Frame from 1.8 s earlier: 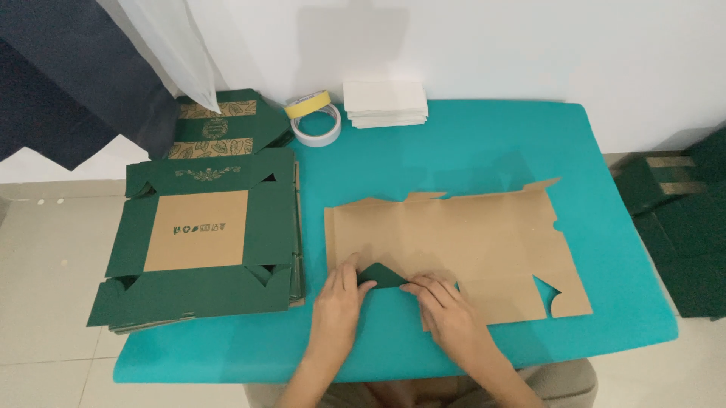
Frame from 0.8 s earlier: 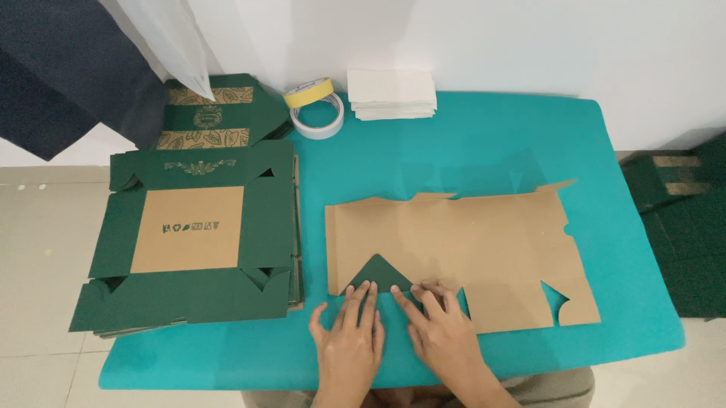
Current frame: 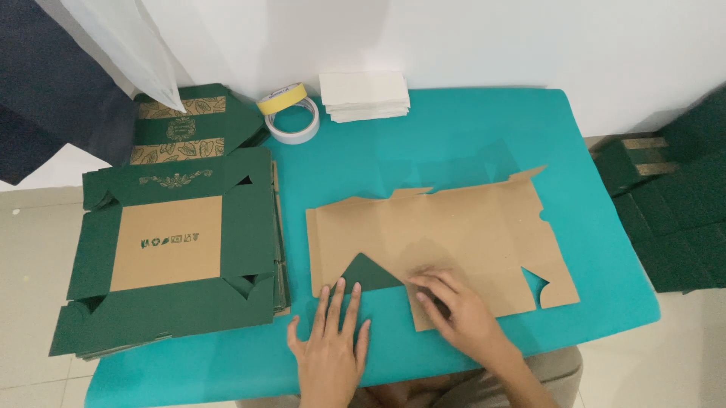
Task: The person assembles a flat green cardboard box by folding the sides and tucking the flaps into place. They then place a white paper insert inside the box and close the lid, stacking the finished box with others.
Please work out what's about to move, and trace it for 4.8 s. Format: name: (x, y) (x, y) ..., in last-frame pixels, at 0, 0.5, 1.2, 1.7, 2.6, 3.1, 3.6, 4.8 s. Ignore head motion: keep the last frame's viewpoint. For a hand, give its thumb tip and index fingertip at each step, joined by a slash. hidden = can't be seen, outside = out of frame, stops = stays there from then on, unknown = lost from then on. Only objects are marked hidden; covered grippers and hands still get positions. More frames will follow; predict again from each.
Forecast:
green cardboard box with brown interior: (437, 247) (419, 246) (420, 240) (418, 239) (419, 241) (411, 234) (409, 236) (407, 241)
left hand: (369, 323)/(357, 286) (385, 328)/(377, 299) (394, 313)/(394, 282) (400, 312)/(393, 276) (420, 326)/(426, 292) (425, 316)/(437, 274) (432, 311)/(433, 272) (472, 300)/(478, 265)
right hand: (419, 298)/(407, 278) (419, 326)/(416, 275) (423, 279)/(426, 267) (417, 299)/(408, 271) (442, 310)/(433, 271) (506, 273)/(504, 244) (489, 278)/(481, 255) (507, 285)/(504, 260)

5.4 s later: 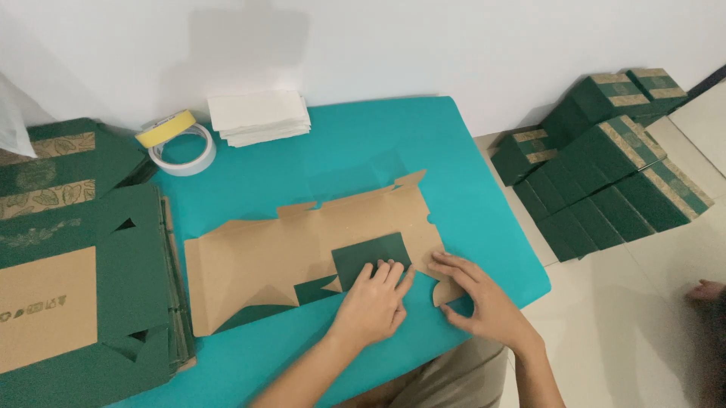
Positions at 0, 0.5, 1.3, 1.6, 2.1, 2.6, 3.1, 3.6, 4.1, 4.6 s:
green cardboard box with brown interior: (318, 261) (314, 260) (311, 260) (313, 258) (318, 250) (322, 243) (261, 255) (254, 252) (248, 255) (249, 262)
left hand: (403, 297)/(412, 267) (403, 294)/(417, 268) (409, 297)/(416, 263) (408, 298)/(417, 262) (400, 305)/(411, 271) (251, 309)/(240, 303) (167, 328)/(171, 319) (290, 299)/(276, 270) (295, 295)/(295, 283) (296, 301)/(299, 294)
right hand: (438, 307)/(428, 265) (437, 258)/(445, 226) (425, 256)/(446, 215) (433, 249)/(448, 213) (439, 250)/(445, 219) (439, 251)/(438, 228) (396, 269)/(395, 242) (386, 271)/(396, 252) (371, 279)/(369, 268) (369, 285)/(366, 277)

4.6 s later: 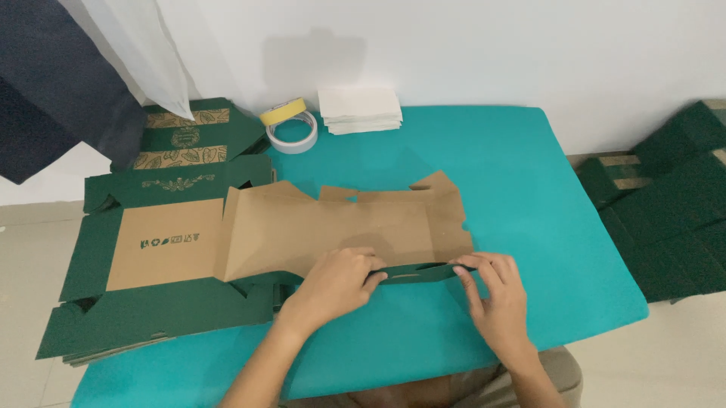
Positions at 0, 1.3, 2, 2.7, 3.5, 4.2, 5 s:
left hand: (384, 275)/(384, 271) (386, 275)/(385, 282) (390, 279)/(392, 278) (338, 302)/(323, 276) (344, 305)/(324, 275) (351, 314)/(320, 284) (357, 299)/(355, 288)
right hand: (457, 269)/(455, 262) (444, 266)/(437, 268) (423, 273)/(428, 273) (429, 276)/(424, 265) (434, 277)/(422, 270) (433, 277)/(426, 261) (438, 278)/(434, 272)

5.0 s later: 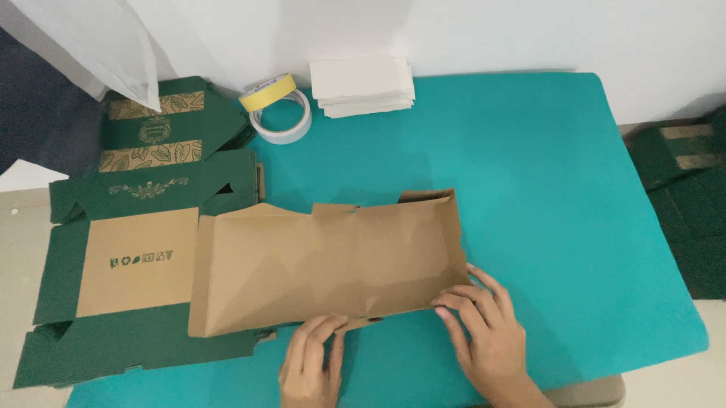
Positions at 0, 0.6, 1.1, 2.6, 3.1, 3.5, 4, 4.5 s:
green cardboard box with brown interior: (331, 265) (347, 276) (355, 271) (394, 274) (397, 265) (395, 261) (410, 261) (406, 259)
left hand: (345, 331)/(343, 318) (369, 354)/(378, 338) (378, 353)/(394, 334) (402, 358)/(409, 328) (372, 392)/(345, 329) (358, 327)/(335, 271) (349, 238)/(378, 215) (392, 362)/(378, 317)
right hand: (442, 309)/(439, 300) (445, 335)/(436, 331) (442, 342)/(431, 332) (450, 351)/(439, 330) (491, 205)/(434, 199) (511, 323)/(454, 282) (391, 392)/(389, 329) (433, 338)/(428, 319)

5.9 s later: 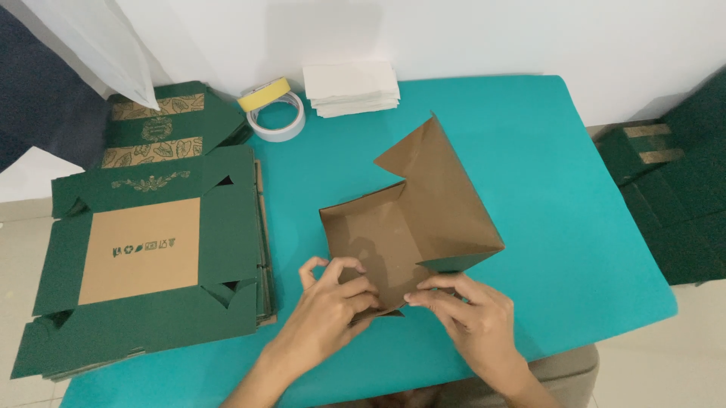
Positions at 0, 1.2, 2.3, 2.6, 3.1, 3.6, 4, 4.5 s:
green cardboard box with brown interior: (403, 229) (394, 231) (391, 233) (395, 229) (395, 239) (386, 264) (379, 275) (378, 274)
left hand: (377, 317)/(373, 308) (355, 319)/(347, 319) (369, 322)/(381, 318) (384, 325)/(375, 311) (311, 216)/(318, 196) (338, 329)/(320, 286) (339, 340)/(319, 300) (304, 330)/(299, 288)
right hand: (429, 294)/(411, 291) (417, 303)/(413, 299) (416, 308)/(410, 303) (412, 308)/(406, 294) (421, 352)/(456, 294) (435, 282)/(451, 239) (428, 282)/(442, 243) (475, 197)/(464, 182)

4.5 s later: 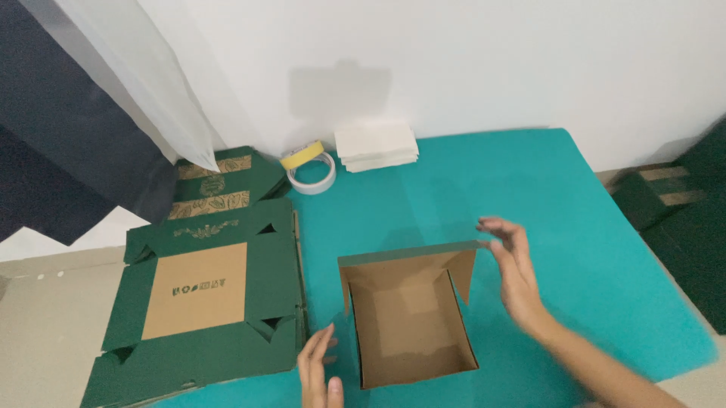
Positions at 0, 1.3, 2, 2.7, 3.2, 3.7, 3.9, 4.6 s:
white paper insert: hidden (368, 140) (369, 138) (487, 121) (401, 321) (394, 325) (400, 332) (400, 332)
left hand: (337, 367)/(330, 328) (347, 351)/(350, 335) (344, 358)/(346, 333) (330, 363)/(333, 333) (354, 364)/(343, 332) (350, 365)/(343, 334) (306, 356)/(299, 317) (334, 325)/(346, 288)
right hand: (491, 239)/(480, 226) (360, 155)/(361, 143) (371, 140)/(373, 137) (488, 168)/(512, 169) (419, 347)/(409, 348) (424, 359)/(401, 352) (463, 343)/(459, 309) (488, 308)/(453, 281)

